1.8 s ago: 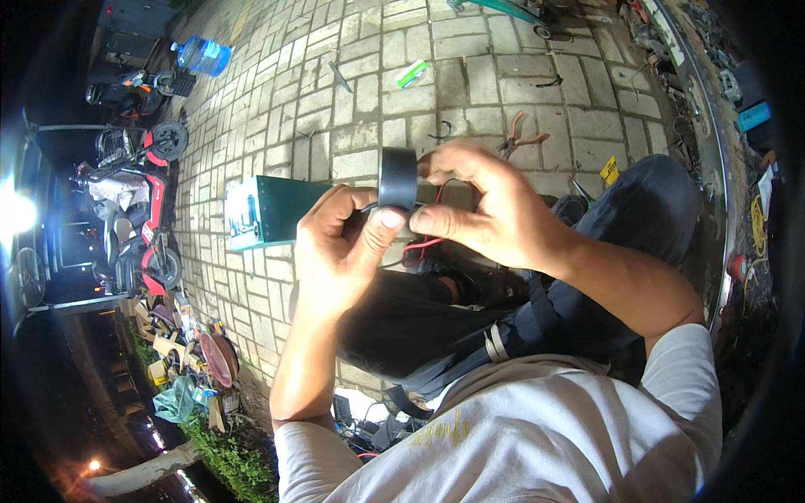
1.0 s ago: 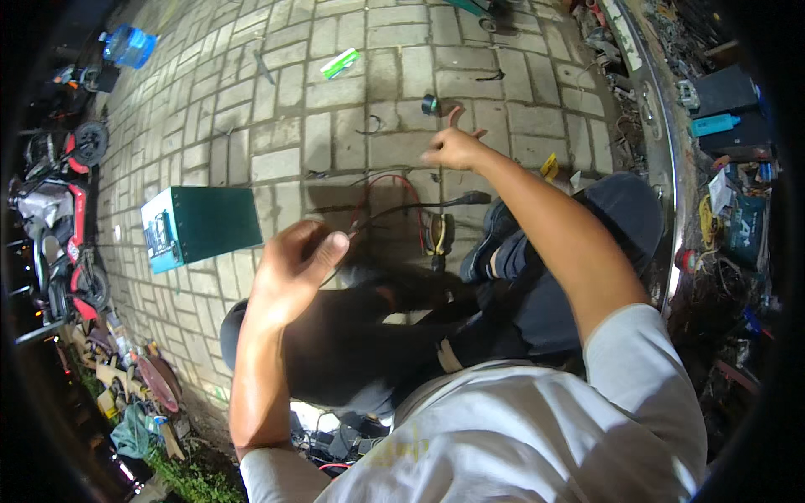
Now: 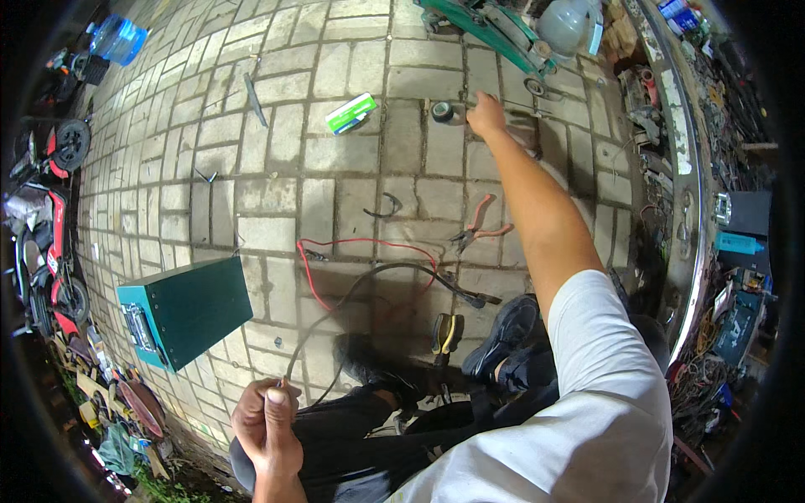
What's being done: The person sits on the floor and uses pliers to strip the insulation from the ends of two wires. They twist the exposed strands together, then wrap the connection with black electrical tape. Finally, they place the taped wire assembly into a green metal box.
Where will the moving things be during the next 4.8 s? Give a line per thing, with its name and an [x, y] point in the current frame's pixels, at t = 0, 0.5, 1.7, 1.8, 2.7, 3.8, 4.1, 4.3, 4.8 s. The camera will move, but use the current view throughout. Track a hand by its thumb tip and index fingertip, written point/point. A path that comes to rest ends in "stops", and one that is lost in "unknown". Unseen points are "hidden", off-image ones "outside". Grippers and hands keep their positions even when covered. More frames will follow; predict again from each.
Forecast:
black electrical tape roll: [441, 112] [423, 113] [422, 498] [430, 498] [398, 473] outside outside outside outside
red and black wire assembly: [352, 287] [337, 301] outside outside [410, 487] [467, 501] [457, 493] [505, 470] outside
left hand: [270, 390]/[286, 389] [283, 408]/[289, 403] outside outside outside/[376, 495] outside outside outside outside
right hand: [469, 107]/[476, 94] [419, 126]/[429, 110] [432, 499]/[391, 501] [436, 497]/outside [425, 475]/[400, 463] outside outside outside outside

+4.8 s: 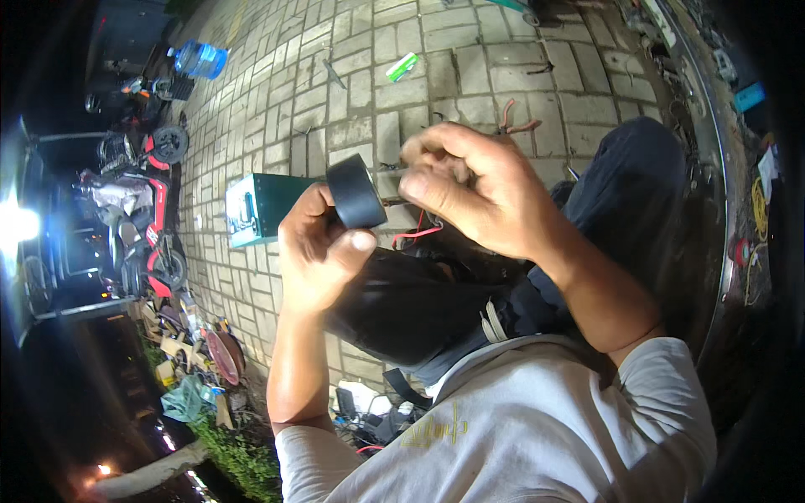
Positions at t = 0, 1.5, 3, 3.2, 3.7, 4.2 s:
black electrical tape roll: [355, 192] [382, 193] [467, 225] [465, 231] [442, 192] [467, 231]
red and black wire assembly: [395, 201] [373, 155] [485, 189] [482, 195] [481, 198] [487, 204]
left hand: [370, 233]/[358, 196] [350, 164]/[365, 160] [443, 211]/[443, 216] [440, 212]/[447, 210] [445, 218]/[442, 230] [444, 215]/[435, 226]
right hand: [410, 183]/[417, 172] [388, 155]/[383, 148] [471, 247]/[475, 222] [467, 259]/[460, 242] [481, 239]/[478, 218] [461, 242]/[463, 239]

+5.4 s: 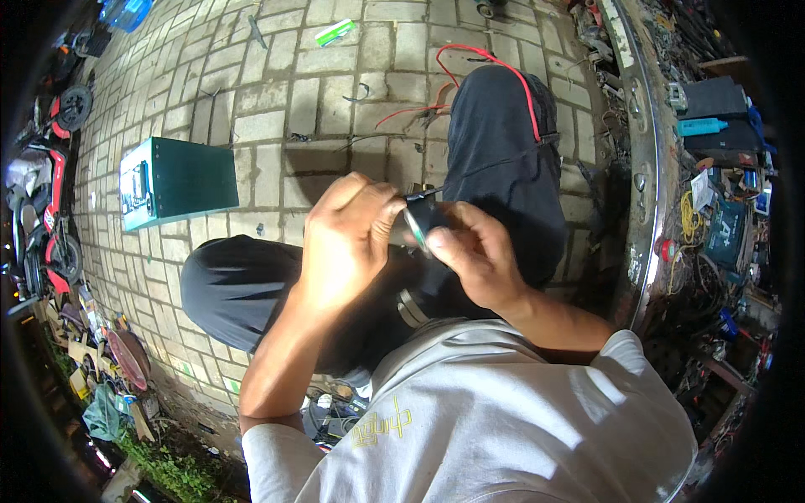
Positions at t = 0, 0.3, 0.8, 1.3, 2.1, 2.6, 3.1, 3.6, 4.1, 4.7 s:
black electrical tape roll: [424, 224] [412, 173] [419, 200] [412, 176] [430, 221] [405, 175] [423, 219] [404, 218] [399, 202] [423, 213]
red and black wire assembly: [450, 185] [507, 160] [461, 190] [515, 156] [459, 183] [525, 135] [437, 201] [432, 192] [419, 195] [427, 166]
left hand: [396, 201]/[390, 197] [413, 215]/[394, 215] [401, 189]/[394, 226] [410, 224]/[391, 215] [404, 211]/[394, 210] [411, 227]/[399, 213] [421, 244]/[412, 185] [439, 253]/[408, 189] [405, 152]/[387, 166] [432, 229]/[408, 171]
right hand: [431, 236]/[426, 226] [468, 216]/[454, 194] [426, 222]/[424, 198] [492, 198]/[465, 194] [437, 231]/[429, 226] [430, 186]/[432, 159] [439, 236]/[424, 193] [442, 202]/[435, 187] [436, 200]/[429, 189] [432, 171]/[423, 169]

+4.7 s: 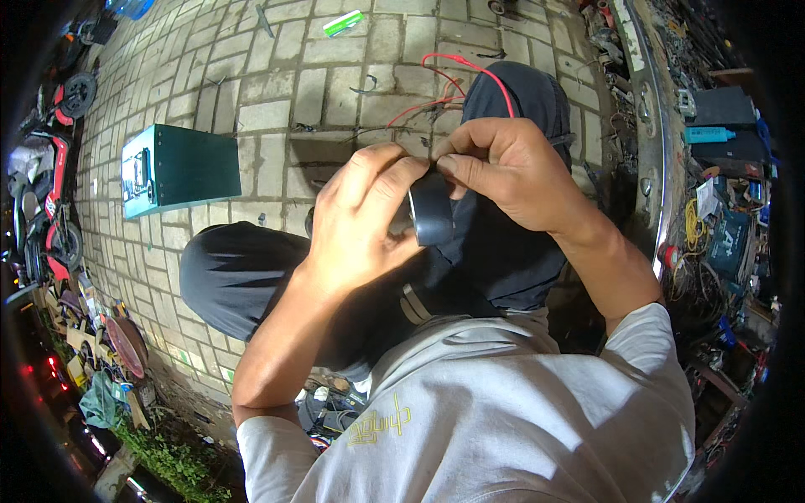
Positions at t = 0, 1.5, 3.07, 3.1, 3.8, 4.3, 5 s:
black electrical tape roll: [430, 209] [362, 160] [409, 191] [409, 191] [355, 154] [406, 183] [383, 165]
red and black wire assembly: [436, 161] [441, 175] [429, 166] [428, 165] [429, 151] [414, 142] [437, 155]
left hand: [438, 225]/[416, 165] [386, 162]/[388, 173] [382, 139]/[387, 158] [386, 141]/[387, 155] [361, 152]/[378, 162] [426, 227]/[388, 150] [364, 148]/[367, 198]
right hand: [441, 166]/[432, 163] [433, 184]/[429, 164] [415, 177]/[416, 158] [414, 176]/[415, 157] [427, 162]/[426, 142] [428, 141]/[429, 128] [420, 265]/[435, 214]

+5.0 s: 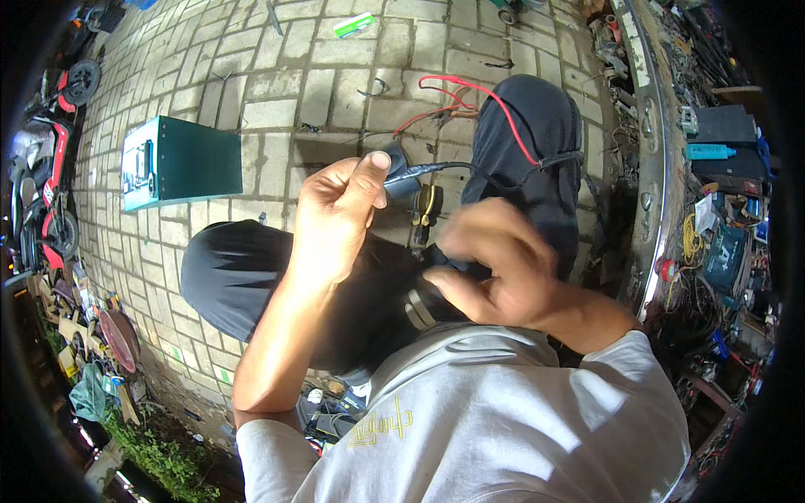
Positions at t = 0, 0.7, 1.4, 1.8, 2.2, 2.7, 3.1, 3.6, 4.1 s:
black electrical tape roll: [396, 172] [416, 197] [419, 166] [431, 215] [405, 168] [439, 202] [433, 162] [429, 171] [467, 206]
red and black wire assembly: [450, 165] [459, 174] [460, 190] [454, 178] [453, 188] [463, 196] [528, 171] [459, 202] [467, 181]
left hand: [378, 154]/[377, 204] [394, 192]/[395, 171] [402, 200]/[394, 212] [394, 192]/[391, 181] [414, 206]/[405, 220] [406, 202]/[401, 214] [411, 222]/[403, 209] [417, 193]/[390, 225] [404, 204]/[397, 200]
right hand: [431, 274]/[450, 224] [462, 257]/[434, 199] [415, 207]/[422, 180] [442, 253]/[427, 216] [448, 265]/[450, 227] [429, 233]/[426, 213] [479, 227]/[458, 158] [458, 334]/[467, 307] [427, 233]/[427, 188]

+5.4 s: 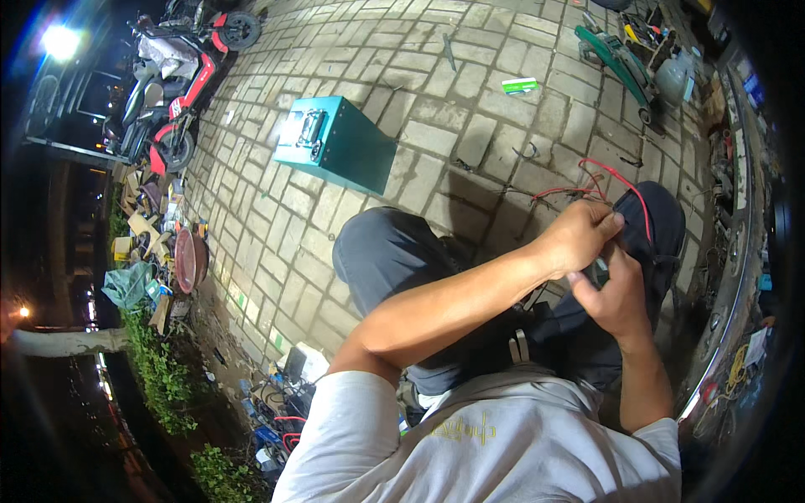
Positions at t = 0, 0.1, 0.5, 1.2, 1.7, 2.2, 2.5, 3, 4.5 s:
black electrical tape roll: [596, 272] [612, 276] [673, 295] [713, 344] [727, 366] hidden hidden hidden hidden
red and black wire assembly: [633, 191] [624, 159] [589, 210] [569, 215] [588, 205] [597, 162] [610, 79] outside [317, 201]
left hand: [618, 217]/[614, 242] [590, 178]/[591, 205] [534, 193]/[544, 189] [501, 184]/[500, 192] [543, 183]/[526, 188] [586, 181]/[594, 105] [525, 129]/[513, 139] [249, 53]/[247, 75] [325, 216]/[324, 216]
right hand: [575, 271]/[592, 248] [531, 319]/[547, 290] [615, 298]/[620, 274] [719, 372]/[730, 375] [657, 251]/[680, 215] [618, 189]/[613, 172] [686, 73]/[678, 50] [661, 5]/outside [584, 84]/[480, 143]

